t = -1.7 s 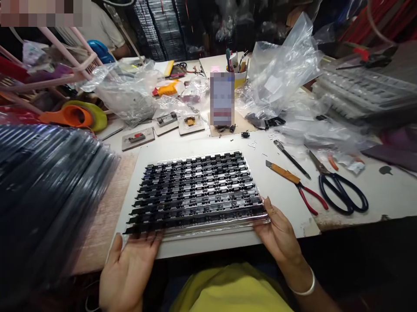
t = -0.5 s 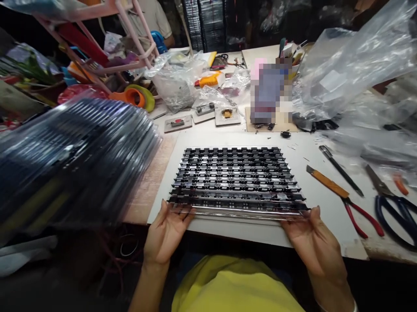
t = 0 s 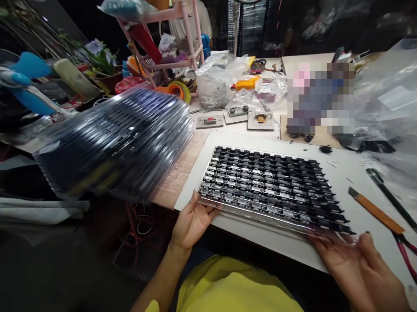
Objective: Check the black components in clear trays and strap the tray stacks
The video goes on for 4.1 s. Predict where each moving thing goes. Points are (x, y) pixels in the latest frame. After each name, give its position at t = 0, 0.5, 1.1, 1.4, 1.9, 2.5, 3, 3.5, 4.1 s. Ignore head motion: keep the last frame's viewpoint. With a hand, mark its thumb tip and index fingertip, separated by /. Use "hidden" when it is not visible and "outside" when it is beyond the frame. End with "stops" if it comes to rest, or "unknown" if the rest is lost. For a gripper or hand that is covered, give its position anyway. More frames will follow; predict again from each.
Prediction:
clear tray of black components: (267, 186) (267, 186) (267, 184) (263, 182) (266, 183) (268, 182) (271, 181) (274, 182) (276, 186)
left hand: (197, 191)/(205, 193) (198, 191)/(208, 191) (198, 192)/(209, 188) (197, 192)/(208, 182) (195, 191)/(206, 180) (193, 189)/(204, 179) (190, 188)/(205, 184) (194, 186)/(209, 185) (199, 185)/(209, 187)
right hand: (359, 229)/(339, 217) (355, 230)/(332, 219) (355, 229)/(336, 224) (356, 228)/(340, 224) (365, 231)/(341, 230) (367, 232)/(340, 230) (370, 234)/(337, 228) (374, 235)/(341, 229) (367, 231)/(342, 229)

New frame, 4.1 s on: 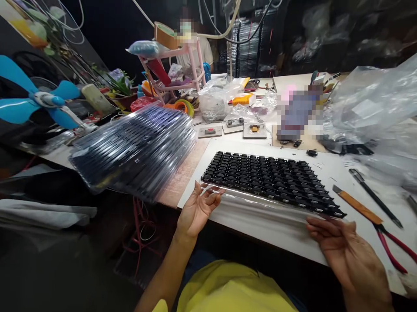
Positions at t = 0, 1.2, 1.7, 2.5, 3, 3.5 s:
clear tray of black components: (264, 181) (249, 194) (248, 198) (248, 195) (252, 192) (253, 192)
left hand: (199, 183)/(207, 184) (214, 205)/(208, 187) (245, 163)/(242, 154) (197, 178)/(197, 170) (197, 172)/(198, 165) (195, 172)/(193, 162)
right hand: (342, 217)/(323, 219) (298, 187)/(290, 181) (220, 248)/(213, 225) (315, 205)/(311, 197) (318, 200)/(312, 188) (329, 205)/(323, 190)

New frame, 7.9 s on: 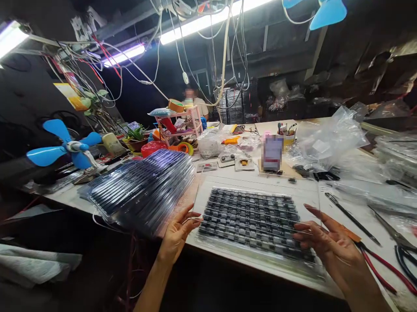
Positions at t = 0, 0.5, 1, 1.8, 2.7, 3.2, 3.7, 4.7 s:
clear tray of black components: (253, 221) (253, 221) (253, 221) (249, 215) (257, 253) (272, 220) (249, 219) (249, 217)
empty clear ribbed plastic tray: (255, 221) (245, 226) (233, 231) (250, 214) (258, 250) (272, 220) (249, 217) (249, 215)
right hand: (316, 223)/(307, 204) (231, 308)/(223, 280) (322, 270)/(298, 227) (301, 215)/(296, 202) (350, 287)/(315, 249) (343, 242)/(328, 227) (291, 210)/(298, 217) (294, 213)/(294, 206)

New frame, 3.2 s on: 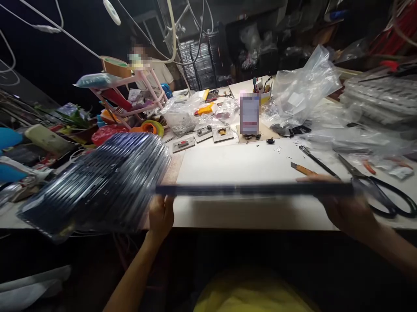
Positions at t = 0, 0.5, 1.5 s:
clear tray of black components: (254, 189) (233, 189) (232, 189)
empty clear ribbed plastic tray: (254, 189) (233, 188) (232, 187)
left hand: (168, 195)/(174, 189) (191, 175)/(187, 181) (185, 200)/(188, 190)
right hand: (319, 193)/(305, 182) (270, 172)/(276, 177) (273, 174)/(273, 168)

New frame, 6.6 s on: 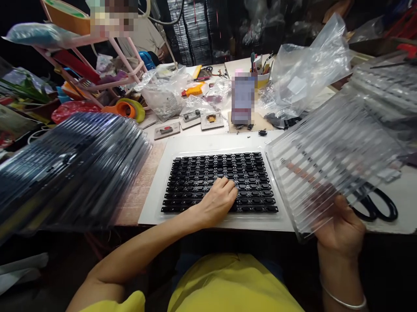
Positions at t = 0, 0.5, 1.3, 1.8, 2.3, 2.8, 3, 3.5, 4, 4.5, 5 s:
small black plastic component: hidden hidden (232, 233) (228, 246) (226, 263) (226, 196) (227, 192) hidden hidden hidden hidden
left hand: (232, 194)/(231, 200) (230, 193)/(230, 198) (230, 235)/(235, 233) (224, 252)/(226, 251) (219, 269)/(223, 275) (220, 217)/(222, 196) (221, 219)/(222, 197) (173, 158)/(176, 160) (175, 154)/(177, 157) (172, 158)/(172, 160) (167, 161)/(168, 162)

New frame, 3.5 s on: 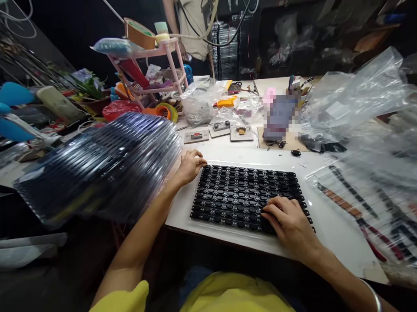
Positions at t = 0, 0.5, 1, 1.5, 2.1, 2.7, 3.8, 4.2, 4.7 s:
small black plastic component: hidden hidden hidden hidden hidden hidden (262, 255) (272, 254) (264, 175)
left hand: (205, 164)/(207, 165) (207, 159)/(207, 162) (206, 164)/(205, 165) (203, 166)/(204, 166) (201, 167)/(202, 168) (199, 166)/(199, 167) (265, 270)/(263, 260) (281, 272)/(279, 249) (190, 179)/(189, 173)
right hand: (267, 210)/(264, 213) (268, 210)/(264, 213) (284, 184)/(279, 184) (264, 179)/(263, 180) (251, 178)/(253, 178) (254, 164)/(252, 165) (266, 255)/(261, 264) (276, 255)/(269, 255) (263, 173)/(262, 174)

